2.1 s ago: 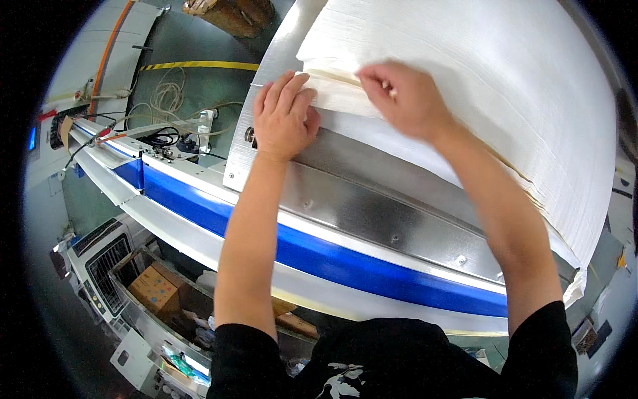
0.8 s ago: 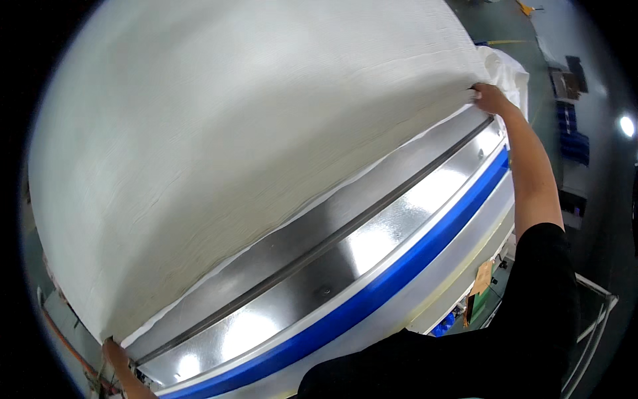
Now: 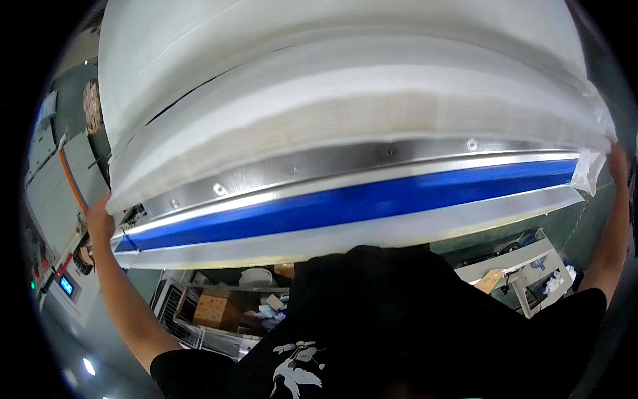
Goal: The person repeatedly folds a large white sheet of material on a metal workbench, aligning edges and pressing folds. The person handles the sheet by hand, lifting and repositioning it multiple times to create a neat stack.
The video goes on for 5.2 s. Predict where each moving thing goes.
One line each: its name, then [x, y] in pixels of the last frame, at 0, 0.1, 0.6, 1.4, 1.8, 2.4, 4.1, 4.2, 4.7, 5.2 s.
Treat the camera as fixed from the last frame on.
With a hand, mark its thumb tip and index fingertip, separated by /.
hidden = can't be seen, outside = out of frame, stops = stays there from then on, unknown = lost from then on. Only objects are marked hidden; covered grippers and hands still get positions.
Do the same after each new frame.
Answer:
folded white sheet bundle: [359, 108] [365, 180] [364, 215] [382, 199] [317, 193] [317, 193] hidden hidden hidden hidden
folded white sheet bundle: hidden hidden hidden hidden hidden hidden [201, 95] [208, 91] [305, 64] [397, 61]
left hand: [106, 212]/[111, 197] [133, 233]/[137, 222] [180, 246]/[180, 244] [163, 217]/[162, 212] [165, 211]/[162, 205] [175, 151]/[163, 146] [144, 153]/[135, 144] [145, 154]/[136, 144] [137, 151]/[135, 140] [124, 157]/[123, 153]
right hand: [607, 151]/[605, 137] [595, 171]/[591, 157] [570, 189]/[569, 187] [533, 200]/[531, 185] [509, 184]/[515, 178] [267, 116]/[278, 108] [142, 132]/[148, 124] [150, 131]/[157, 122] [470, 35]/[478, 51] [566, 85]/[566, 90]

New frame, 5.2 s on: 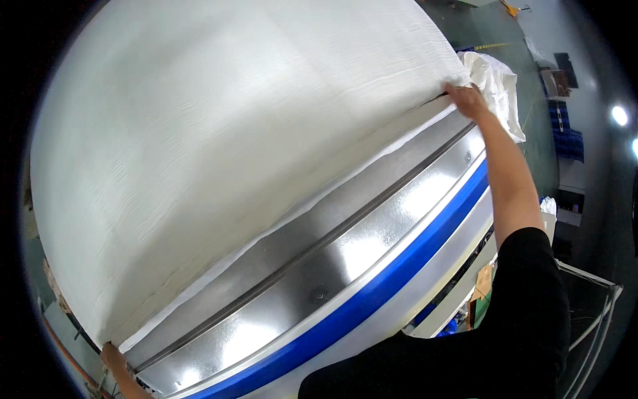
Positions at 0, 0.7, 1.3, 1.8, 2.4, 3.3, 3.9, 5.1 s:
folded white sheet bundle: [284, 204] [256, 262] [326, 329] [324, 333] [308, 343] [340, 324] [465, 178] hidden
left hand: [112, 347]/[108, 344] [105, 374]/[101, 363] outside outside outside outside/[238, 396] outside/[437, 396] [125, 360]/[115, 357]
right hand: [447, 92]/[450, 94] [491, 86]/[482, 75] [507, 153]/[498, 148] [501, 170]/[500, 169] [490, 170]/[489, 170] [467, 229]/[452, 213] [508, 205]/[489, 193] [132, 365]/[126, 357]

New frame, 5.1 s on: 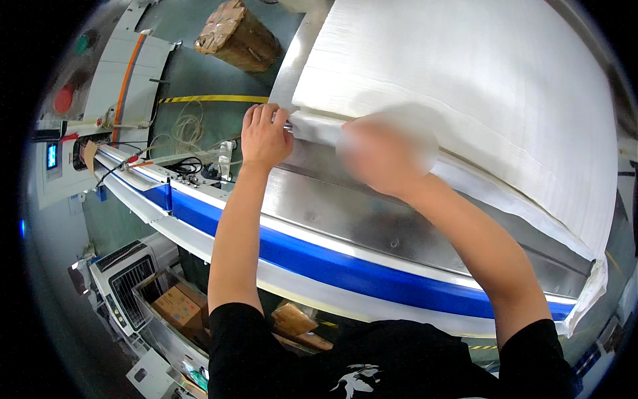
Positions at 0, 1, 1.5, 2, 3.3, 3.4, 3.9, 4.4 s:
white fabric sheet: [449, 172] [527, 217] [531, 222] [539, 222] [558, 317] [589, 329] hidden hidden
left hand: [284, 130]/[284, 114] [258, 122]/[258, 112] [225, 119]/[227, 109] [245, 127]/[244, 122] [449, 282]/[451, 268] [432, 263]/[432, 251] [287, 128]/[279, 98] [280, 139]/[293, 115]
right hand: [352, 147]/[351, 135] [576, 243]/[573, 246] [585, 246]/[582, 250] [583, 261]/[582, 258] [569, 334]/[569, 326] [571, 336]/[573, 329] [483, 236]/[482, 228] [365, 158]/[366, 144]

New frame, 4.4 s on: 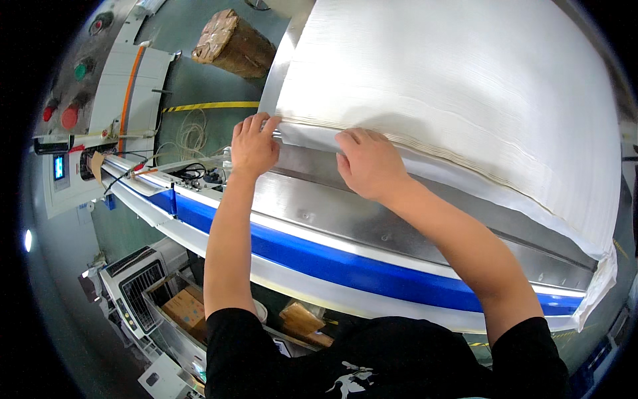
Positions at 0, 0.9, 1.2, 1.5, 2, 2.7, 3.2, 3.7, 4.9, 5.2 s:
white fabric sheet: [444, 170] [430, 161] [441, 168] [443, 179] [490, 197] [525, 217] [514, 219] [487, 304] hidden hidden
white fabric sheet: hidden hidden hidden hidden hidden hidden hidden [457, 192] [499, 194] [493, 205]
left hand: [268, 143]/[277, 120] [274, 145]/[282, 125] [278, 153]/[286, 136] [281, 144]/[283, 136] [273, 138]/[271, 129] [232, 130]/[228, 125] [235, 140]/[232, 137] [238, 237]/[229, 226] [521, 254]/[528, 247] [517, 252]/[522, 250]
right hand: [343, 155]/[344, 142] [340, 115]/[347, 114] [335, 115]/[340, 115] [325, 142]/[329, 134] [549, 212]/[546, 223] [589, 242]/[586, 245] [586, 258]/[588, 256] [576, 324]/[579, 319] [596, 257]/[595, 261] [596, 249]/[593, 251]

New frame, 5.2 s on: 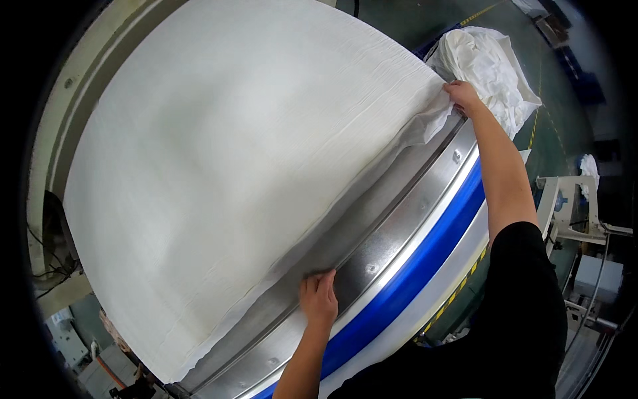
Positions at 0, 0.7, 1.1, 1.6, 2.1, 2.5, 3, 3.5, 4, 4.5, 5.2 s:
white fabric sheet: [324, 214] [306, 231] [273, 234] [273, 234] [191, 353] [187, 356] [187, 353] [187, 352] [188, 352] [197, 357] [269, 279]
left hand: [332, 279]/[334, 271] [341, 273]/[342, 256] [269, 336]/[259, 328] [200, 372]/[196, 371] [200, 375]/[194, 374] [177, 372]/[165, 371] [185, 375]/[176, 374] [180, 371]/[166, 368] [180, 370]/[170, 369] [193, 384]/[181, 377] [178, 373]/[174, 370]
right hand: [442, 85]/[443, 90] [457, 83]/[459, 71] [287, 251]/[283, 243] [175, 366]/[174, 360] [165, 361]/[166, 356] [163, 358]/[163, 354] [161, 357]/[161, 352] [162, 357]/[161, 350] [162, 357]/[162, 351] [189, 370]/[188, 362] [376, 135]/[394, 139]

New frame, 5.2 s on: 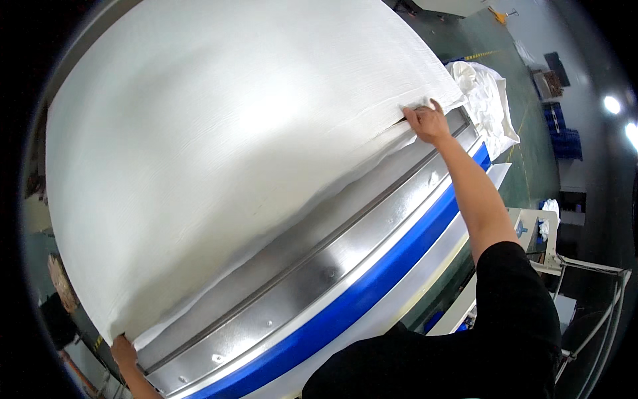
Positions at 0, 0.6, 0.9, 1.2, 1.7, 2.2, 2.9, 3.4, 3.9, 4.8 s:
white fabric sheet: [299, 204] [306, 197] [300, 231] [350, 269] [398, 328] [534, 154] hidden hidden hidden hidden
folded white sheet bundle: hidden hidden hidden hidden hidden [249, 176] [249, 176] [147, 306] stops
left hand: [126, 341]/[122, 336] [125, 357]/[122, 351] [119, 370]/[114, 358] outside [391, 312]/[383, 248] [245, 339]/[240, 332] [171, 332]/[158, 327] [174, 336]/[159, 331] [130, 333]/[114, 327] [133, 333]/[122, 331]
right hand: [407, 111]/[415, 121] [452, 106]/[451, 105] [487, 100]/[478, 91] [510, 140]/[505, 132] [362, 243]/[339, 243] [480, 148]/[475, 147] [115, 316]/[118, 309] [115, 314]/[115, 306] stops

